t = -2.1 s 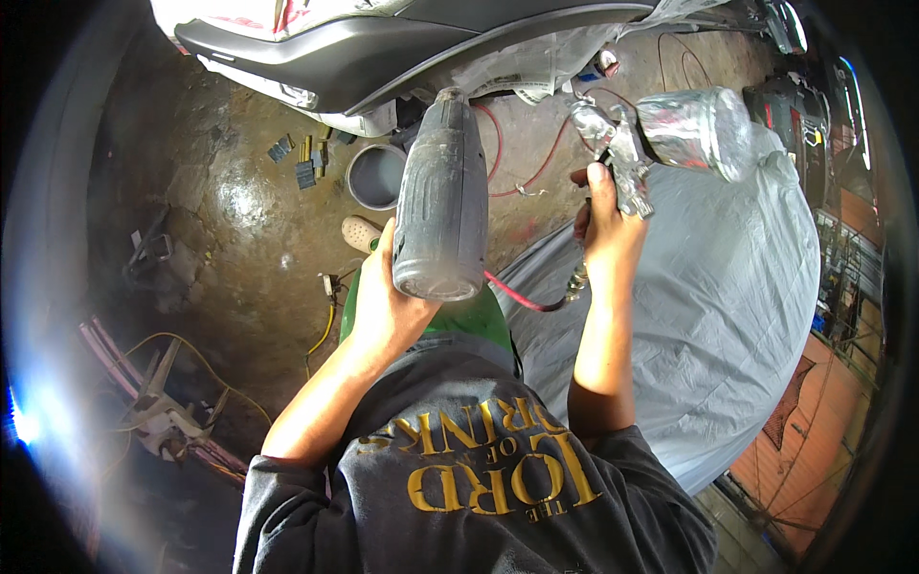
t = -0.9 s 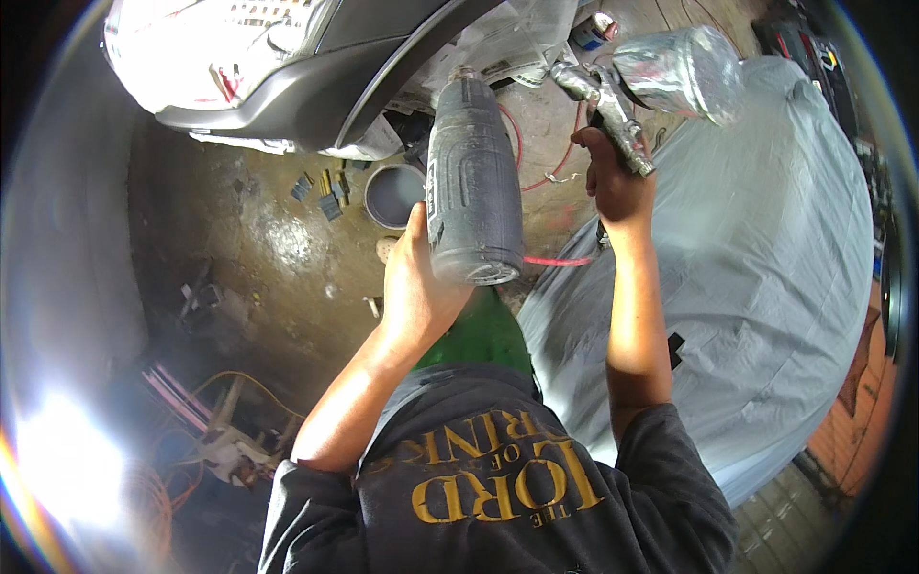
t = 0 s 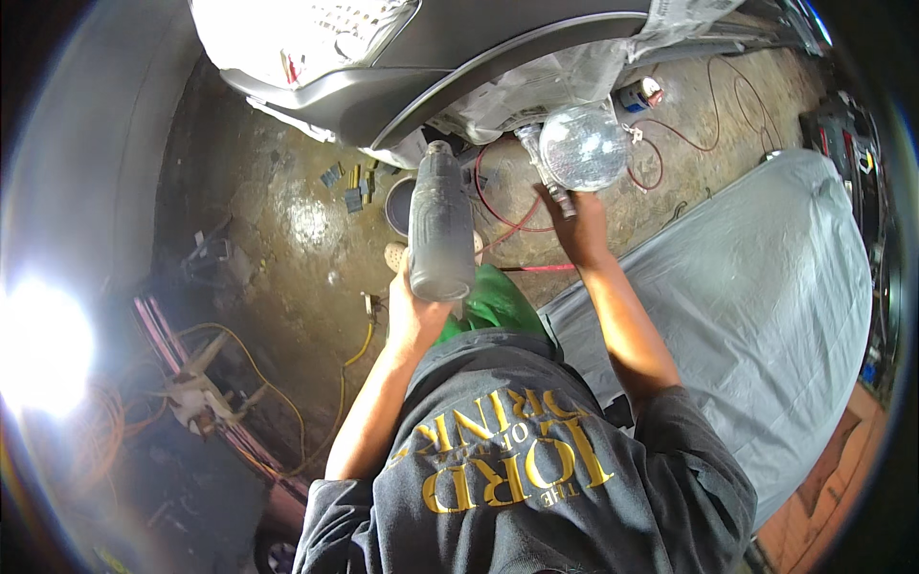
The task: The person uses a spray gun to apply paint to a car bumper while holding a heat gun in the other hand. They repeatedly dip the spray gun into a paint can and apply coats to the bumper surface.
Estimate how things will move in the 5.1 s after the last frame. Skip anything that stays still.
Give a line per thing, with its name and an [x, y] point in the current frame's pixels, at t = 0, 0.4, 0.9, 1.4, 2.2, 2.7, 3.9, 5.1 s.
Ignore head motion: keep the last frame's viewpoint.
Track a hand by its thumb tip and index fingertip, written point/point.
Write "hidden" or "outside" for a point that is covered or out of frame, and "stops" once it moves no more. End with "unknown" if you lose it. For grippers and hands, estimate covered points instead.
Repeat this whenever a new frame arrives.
gray heat gun: [441, 225] [408, 242] [378, 258] [365, 239] [296, 252] [278, 252] [261, 252] [258, 259]
metal spray gun with paint cup: [570, 158] [505, 190] [427, 191] [458, 171] [395, 202] [365, 198] [392, 222] [394, 191]
left hand: [461, 278]/[441, 247] [435, 282]/[417, 264] [408, 292]/[391, 282] [378, 275]/[361, 260] [297, 288]/[288, 262] [279, 288]/[273, 264] [257, 294]/[255, 258] [254, 310]/[254, 273]
right hand: [540, 191]/[549, 177] [518, 222]/[513, 196] [460, 212]/[448, 192] [452, 215]/[462, 197] [362, 232]/[382, 229] [332, 229]/[352, 228] [351, 234]/[368, 235] [355, 211]/[369, 211]

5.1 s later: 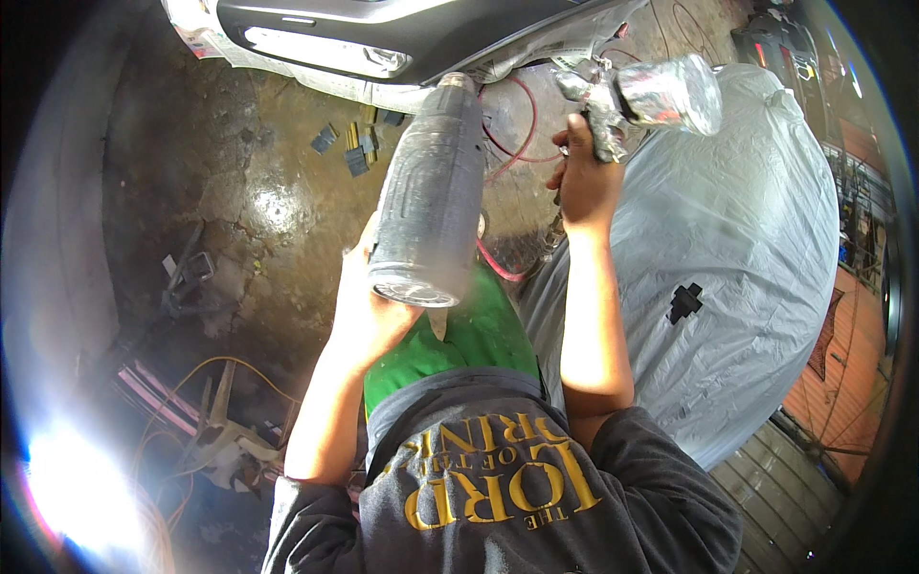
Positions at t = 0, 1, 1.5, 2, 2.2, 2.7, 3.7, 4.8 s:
gray heat gun: [431, 194] [263, 244] [241, 255] [299, 219] [341, 208] [567, 185] [670, 122] [538, 146]
metal spray gun with paint cup: [635, 100] outside outside outside [680, 19] [705, 116] [740, 177] [639, 287]
left hand: [442, 274]/[418, 218] [359, 284]/[325, 249] [335, 285]/[310, 254] [370, 269]/[333, 213] [403, 263]/[384, 220] [472, 255]/[446, 216] [580, 182]/[554, 136] [507, 211]/[483, 154]
right hand: [575, 119]/[570, 122] [361, 4]/[378, 4] [298, 21]/[314, 13] outside/[512, 3] [629, 42]/[621, 57] [572, 162]/[578, 137] [620, 200]/[622, 180] [585, 275]/[599, 266]

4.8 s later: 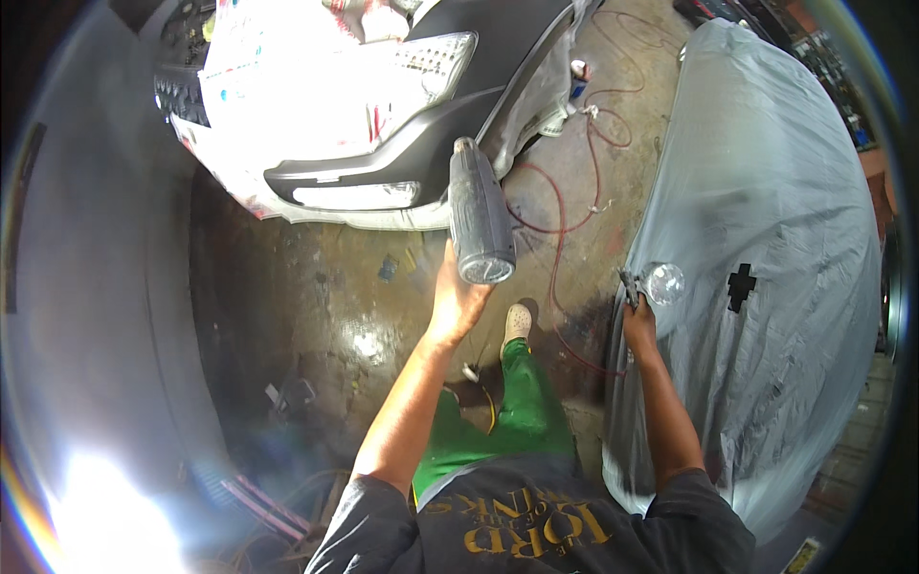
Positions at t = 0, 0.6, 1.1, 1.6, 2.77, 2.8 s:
gray heat gun: [480, 215] [433, 301] [421, 310] [401, 310] [410, 304] [410, 304]
metal spray gun with paint cup: [650, 286] [490, 312] [462, 299] [452, 290] [462, 276] [462, 276]
left hand: [499, 267]/[473, 237] [452, 358]/[432, 341] [436, 342]/[424, 329] [413, 331]/[399, 322] [494, 401]/[485, 390] [499, 411]/[491, 401]
right hand: [625, 306]/[636, 292] [527, 325]/[523, 323] [495, 311]/[494, 308] [484, 300]/[480, 294] [532, 386]/[535, 373] [534, 393]/[537, 381]

